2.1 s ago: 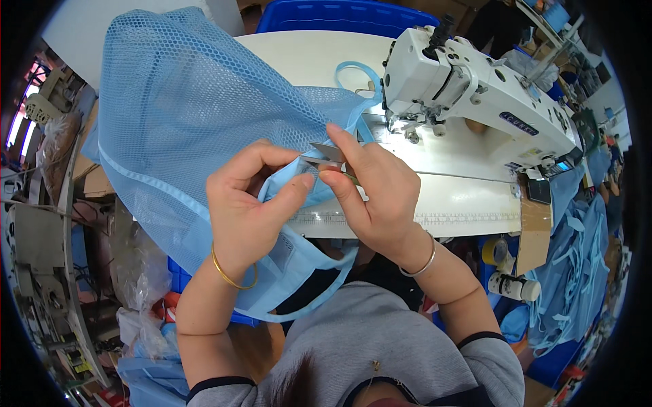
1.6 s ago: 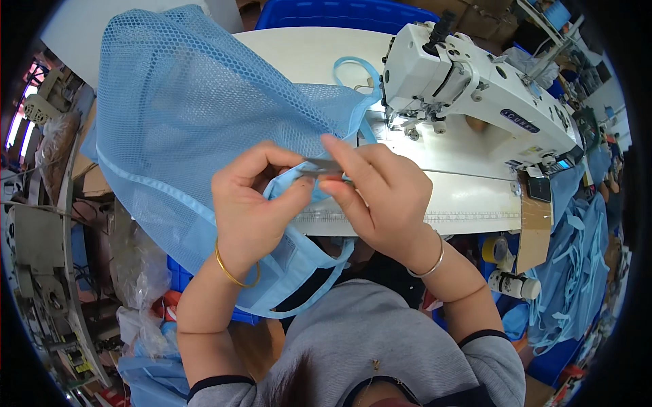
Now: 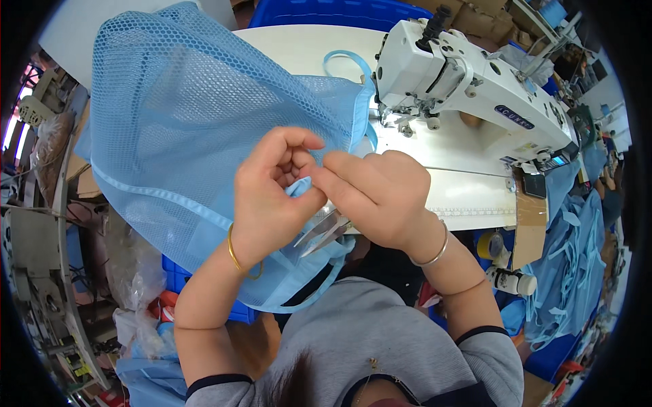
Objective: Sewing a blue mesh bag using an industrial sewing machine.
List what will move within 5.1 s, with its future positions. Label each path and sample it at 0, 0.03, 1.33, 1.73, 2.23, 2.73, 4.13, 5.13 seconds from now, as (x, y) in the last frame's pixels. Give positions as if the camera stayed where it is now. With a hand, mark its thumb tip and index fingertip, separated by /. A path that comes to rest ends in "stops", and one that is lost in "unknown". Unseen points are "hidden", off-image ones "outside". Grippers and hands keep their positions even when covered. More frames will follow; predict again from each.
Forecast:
blue mesh bag: (194, 137) (194, 137) (213, 142) (212, 145) (215, 147) (202, 156) (202, 154) (198, 159)
metal thread snips: (326, 228) (326, 227) (357, 212) (357, 170) (356, 230) (352, 264) (359, 162) (316, 168)
left hand: (329, 177)/(318, 145) (328, 178)/(319, 150) (315, 189)/(315, 189) (311, 214)/(309, 213) (319, 215)/(316, 215) (304, 214)/(302, 212) (296, 201)/(299, 183) (288, 195)/(289, 175)
right hand: (336, 186)/(324, 167) (338, 186)/(328, 168) (344, 179)/(345, 171) (322, 203)/(331, 206) (357, 202)/(352, 194) (353, 255)/(352, 239) (328, 167)/(328, 166) (316, 178)/(327, 165)

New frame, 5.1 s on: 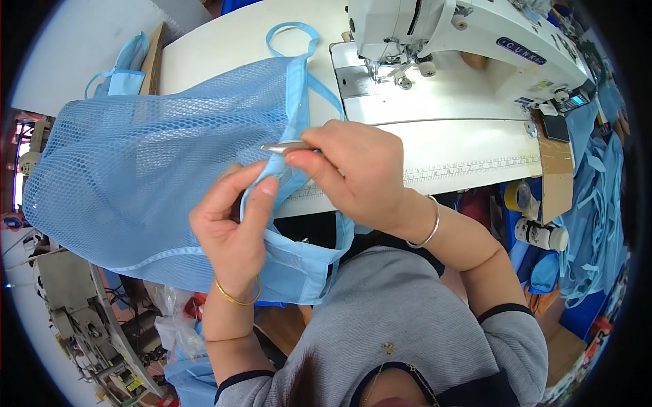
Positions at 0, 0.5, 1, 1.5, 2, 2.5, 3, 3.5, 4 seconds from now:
blue mesh bag: (168, 173) (169, 194) (175, 202) (179, 200) (184, 199) (189, 203) (192, 202) (177, 195) (153, 191)
metal thread snips: (293, 149) (318, 166) (323, 168) (328, 171) (324, 183) (383, 144) (351, 224) hidden hidden
left hand: (270, 184)/(267, 162) (278, 215)/(282, 219) (291, 223)/(289, 225) (299, 216)/(304, 222) (306, 222)/(304, 222) (313, 217)/(309, 222) (310, 221)/(304, 227) (275, 171)/(258, 191) (247, 123)/(232, 140)
right hand: (295, 160)/(306, 142) (289, 200)/(299, 196) (304, 205)/(310, 203) (317, 208)/(318, 206) (318, 202)/(326, 202) (353, 176)/(347, 178) (351, 165)/(344, 158) (312, 157)/(312, 134) (252, 143)/(246, 150)

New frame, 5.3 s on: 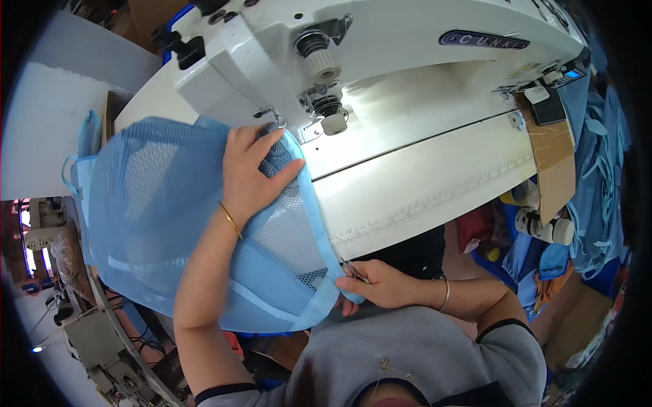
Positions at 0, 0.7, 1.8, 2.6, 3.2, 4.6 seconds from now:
blue mesh bag: (194, 214) (187, 170) (190, 187) (199, 186) (195, 187) (190, 174)
left hand: (297, 162)/(280, 131) (297, 145)/(286, 127) (311, 181)/(304, 137) (315, 187)/(307, 151) (321, 191)/(313, 153) (302, 181)/(296, 152)
right hand: (337, 282)/(337, 294) (327, 278)/(321, 290) (337, 289)/(336, 299) (346, 286)/(343, 294) stops

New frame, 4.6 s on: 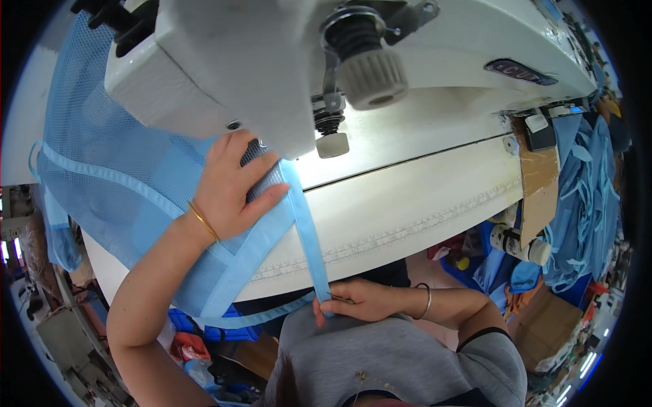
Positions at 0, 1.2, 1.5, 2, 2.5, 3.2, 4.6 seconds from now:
blue mesh bag: (153, 178) (144, 160) (126, 151) (136, 163) (133, 149) (149, 156) (125, 121)
metal thread snips: (340, 298) (337, 302) (333, 303) (339, 307) (335, 304) (346, 301) (449, 92)
brown thread spool: hidden hidden hidden hidden (437, 114) (437, 114) (428, 72)
left hand: (279, 193)/(274, 159) (265, 183)/(285, 163) (260, 170)/(266, 158) (305, 237)/(300, 189) (312, 245)/(302, 184) (304, 224)/(296, 166) (297, 205)/(293, 158)
right hand: (323, 309)/(319, 315) (319, 313)/(315, 319) (315, 315)/(311, 320) (320, 315)/(316, 320) (316, 312)/(315, 318) (351, 283)/(346, 271) (431, 91)/(426, 101)

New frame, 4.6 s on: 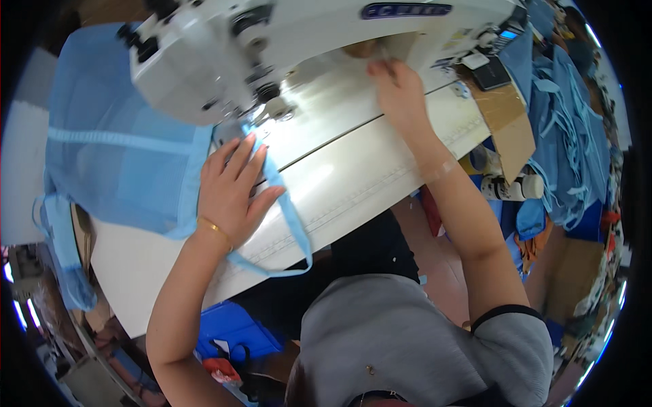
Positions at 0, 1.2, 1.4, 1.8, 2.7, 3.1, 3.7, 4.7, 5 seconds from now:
blue mesh bag: (122, 142) (112, 150) (80, 113) (91, 123) (130, 168) stops
metal thread snips: (387, 61) (318, 273) (319, 274) (331, 287) (338, 283) (332, 281) (322, 257) (302, 228) (299, 212)
left hand: (278, 189)/(265, 149) (295, 165)/(313, 135) outside (405, 22)/(488, 18) (297, 200)/(267, 152) (290, 196)/(260, 144) (288, 194)/(260, 146) (278, 188)/(261, 148) (277, 184)/(260, 150)
right hand: (370, 65)/(371, 77) (294, 289)/(286, 287) (303, 286)/(298, 288) (311, 302)/(292, 291) (323, 300)/(320, 308) (316, 299)/(311, 305) (300, 276)/(294, 287) (275, 244)/(273, 257) (270, 226)/(273, 241)

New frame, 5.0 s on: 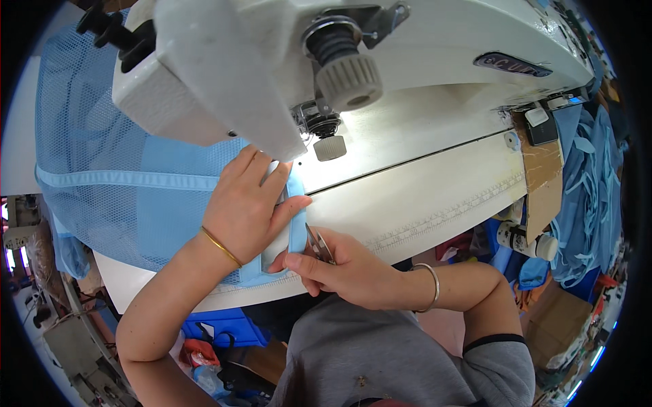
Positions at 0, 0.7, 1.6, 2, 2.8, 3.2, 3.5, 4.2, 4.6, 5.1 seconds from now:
blue mesh bag: (132, 168) (139, 174) (150, 274) (157, 257) (146, 232) (140, 230) (143, 216) (136, 242) (166, 243) (187, 253)
metal thread snips: (320, 247) (322, 229) (324, 301) (342, 301) (325, 256) (316, 234) (285, 258) (280, 294) hidden hidden
left hand: (300, 206)/(286, 164) (149, 258)/(148, 228) (292, 264)/(300, 230) (313, 266)/(312, 234) (297, 215)/(294, 180) (288, 193)/(277, 162) (197, 308)/(172, 270) (191, 367)/(178, 339) (286, 253)/(287, 214) (303, 234)/(296, 186)
right hand: (286, 260)/(285, 270) (274, 249)/(267, 227) (301, 316)/(305, 310) (319, 320)/(324, 315) (304, 279)/(314, 277) (291, 258)/(304, 258) (253, 280)/(246, 237) (238, 302)/(241, 303) (289, 325)/(292, 312) (326, 333)/(330, 328)

